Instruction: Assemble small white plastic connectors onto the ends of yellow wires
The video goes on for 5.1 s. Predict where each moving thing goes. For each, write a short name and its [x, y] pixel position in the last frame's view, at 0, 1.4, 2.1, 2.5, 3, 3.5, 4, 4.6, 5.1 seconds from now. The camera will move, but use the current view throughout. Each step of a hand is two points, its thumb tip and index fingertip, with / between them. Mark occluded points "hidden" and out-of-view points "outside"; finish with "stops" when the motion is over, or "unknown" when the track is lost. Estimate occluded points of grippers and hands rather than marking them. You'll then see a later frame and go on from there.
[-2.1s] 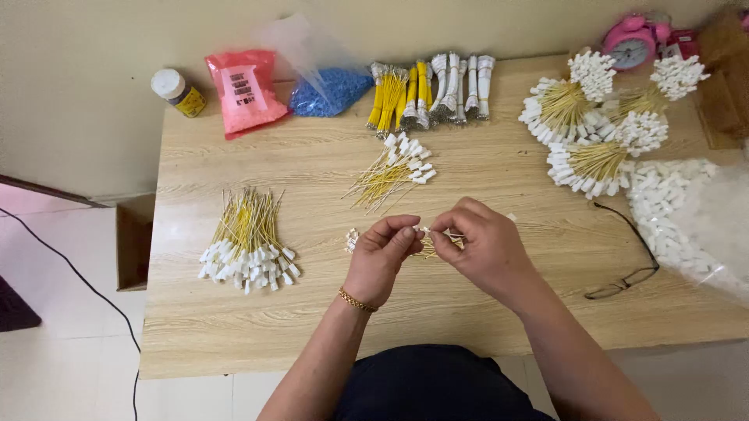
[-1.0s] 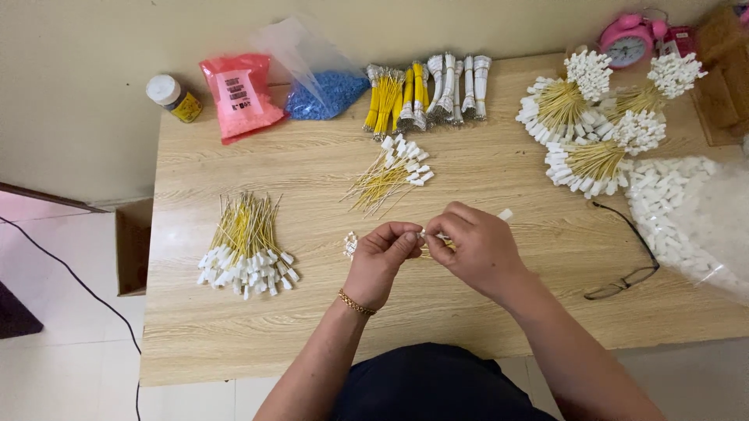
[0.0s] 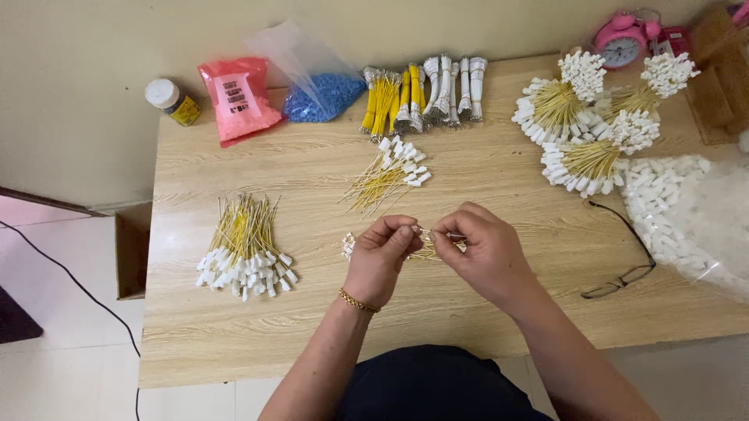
yellow wire with white plug: [459, 239] [456, 239] [461, 227] [456, 233] [454, 235] [431, 261] [434, 276] stops
yellow wire with white plug: hidden hidden hidden hidden hidden [394, 201] [393, 195] [415, 222] [447, 233]
small white plastic connector: [415, 228] [416, 228] [419, 230] [418, 232] [418, 230] [396, 250] hidden hidden hidden
left hand: [409, 228]/[413, 221] [409, 227]/[413, 220] [412, 231]/[416, 223] [412, 233]/[416, 225] [412, 237]/[415, 230] [396, 254]/[396, 246] [400, 192]/[394, 172] [385, 228]/[389, 231] [386, 242]/[380, 234]
right hand: [432, 236]/[439, 237] [431, 234]/[430, 233] [435, 226]/[440, 232] [431, 226]/[440, 234] [420, 232]/[427, 237] [414, 192]/[415, 183] [420, 195]/[421, 186] [443, 222]/[442, 206] [406, 223]/[404, 223]

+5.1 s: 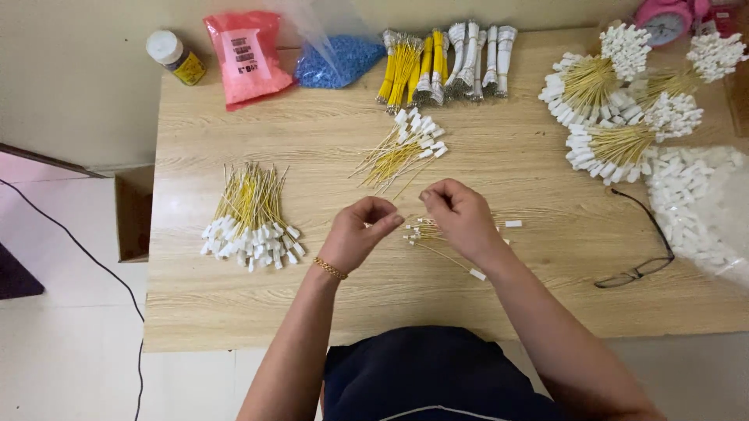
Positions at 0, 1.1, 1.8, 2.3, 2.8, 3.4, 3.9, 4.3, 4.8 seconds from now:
small white plastic connector: hidden [372, 201] [424, 211] [416, 200] [421, 204] [422, 209] [415, 203] [420, 202] [424, 202]
left hand: [403, 220]/[396, 211] [374, 206]/[373, 201] [424, 212]/[423, 208] [408, 200]/[414, 191] [411, 203]/[418, 197] [416, 205]/[422, 199] [408, 198]/[415, 196] [409, 197]/[418, 194] [415, 201]/[422, 196]
right hand: [427, 200]/[425, 201] [429, 209]/[428, 208] [443, 201]/[442, 202] [436, 208]/[441, 208] [437, 208]/[440, 212] [437, 210]/[439, 215] [433, 212]/[431, 209] [436, 205]/[442, 210] [446, 202]/[447, 208]

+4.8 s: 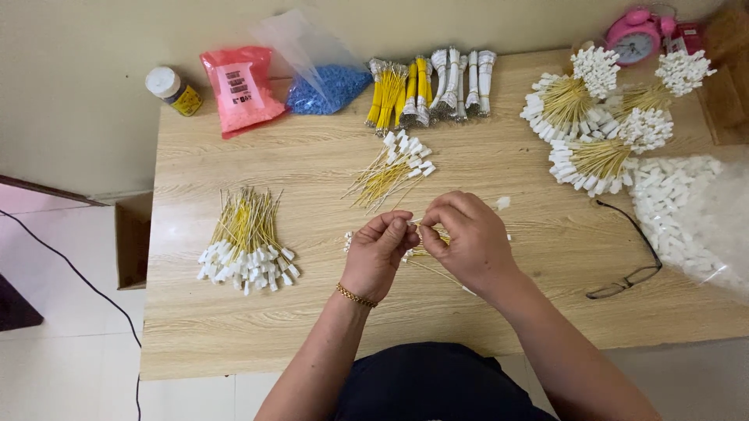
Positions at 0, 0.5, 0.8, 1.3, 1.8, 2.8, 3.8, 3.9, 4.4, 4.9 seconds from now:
yellow wire with white plug: [456, 219] [458, 217] [458, 216] [459, 232] [439, 241] hidden hidden hidden hidden hidden
yellow wire with white plug: hidden hidden hidden hidden [406, 197] [440, 213] [463, 240] [462, 240] [459, 224] [466, 229]
small white plastic connector: [410, 221] [411, 222] [410, 223] [416, 229] [404, 239] hidden hidden hidden hidden hidden
small white plastic connector: hidden hidden hidden hidden hidden hidden hidden [354, 237] [397, 220] [412, 229]
left hand: [400, 220]/[408, 215] [401, 221]/[409, 216] [401, 220]/[409, 217] [412, 229]/[415, 226] [400, 241]/[401, 235] [391, 228]/[393, 230] [356, 236]/[342, 230] [358, 238]/[345, 237] [398, 219]/[395, 213] [403, 226]/[413, 219]
right hand: [428, 220]/[429, 227] [427, 219]/[430, 225] [425, 221]/[429, 226] [423, 231]/[427, 229] [431, 185]/[429, 177] [485, 208]/[483, 201] [428, 246]/[429, 246] [423, 246]/[423, 245] [421, 224]/[423, 222] [427, 232]/[427, 238]

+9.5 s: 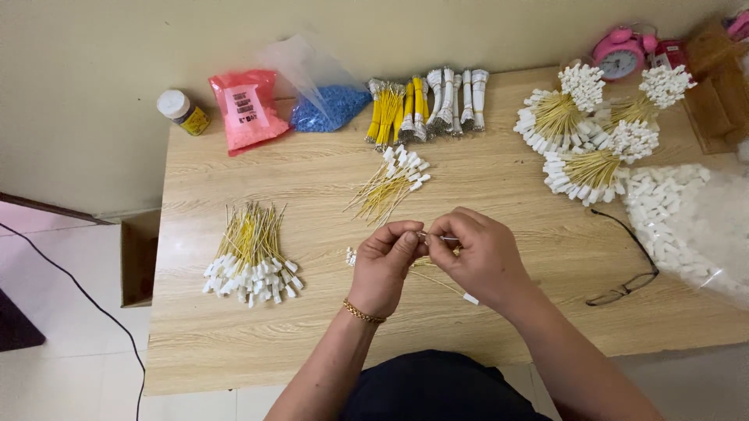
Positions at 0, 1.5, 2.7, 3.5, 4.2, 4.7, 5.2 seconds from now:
yellow wire with white plug: [462, 240] [463, 240] [462, 241] [463, 239] [467, 237] [441, 263] hidden
small white plastic connector: [420, 234] [422, 235] [417, 228] [421, 230] [422, 235] [408, 262] hidden
left hand: [413, 233]/[419, 225] [415, 237]/[421, 227] [408, 227]/[413, 219] [413, 232]/[419, 223] [418, 235]/[423, 226] [410, 271]/[410, 267] [390, 249]/[392, 238]
right hand: [429, 234]/[433, 240] [433, 236]/[440, 241] [438, 234]/[431, 237] [432, 230]/[440, 234] [428, 232]/[434, 236] [429, 209]/[431, 207] [423, 204]/[424, 198]

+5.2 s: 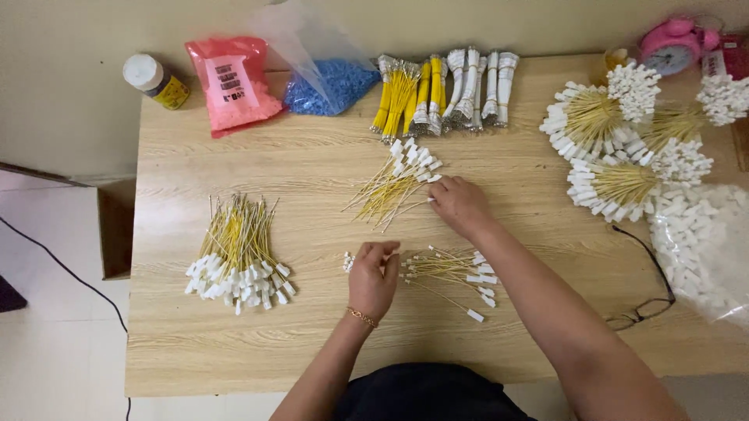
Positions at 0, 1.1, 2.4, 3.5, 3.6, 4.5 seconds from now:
yellow wire with white plug: [407, 208] [454, 261] [474, 268] [494, 279] [494, 278] [482, 273]
left hand: [395, 258]/[399, 247] [410, 265]/[412, 264] [346, 251]/[343, 254] [420, 256]/[433, 252] stops
right hand: [433, 204]/[434, 197] [486, 270]/[483, 255] [433, 267]/[431, 262] [456, 279]/[459, 287] [455, 277]/[455, 287] [440, 269]/[445, 277]

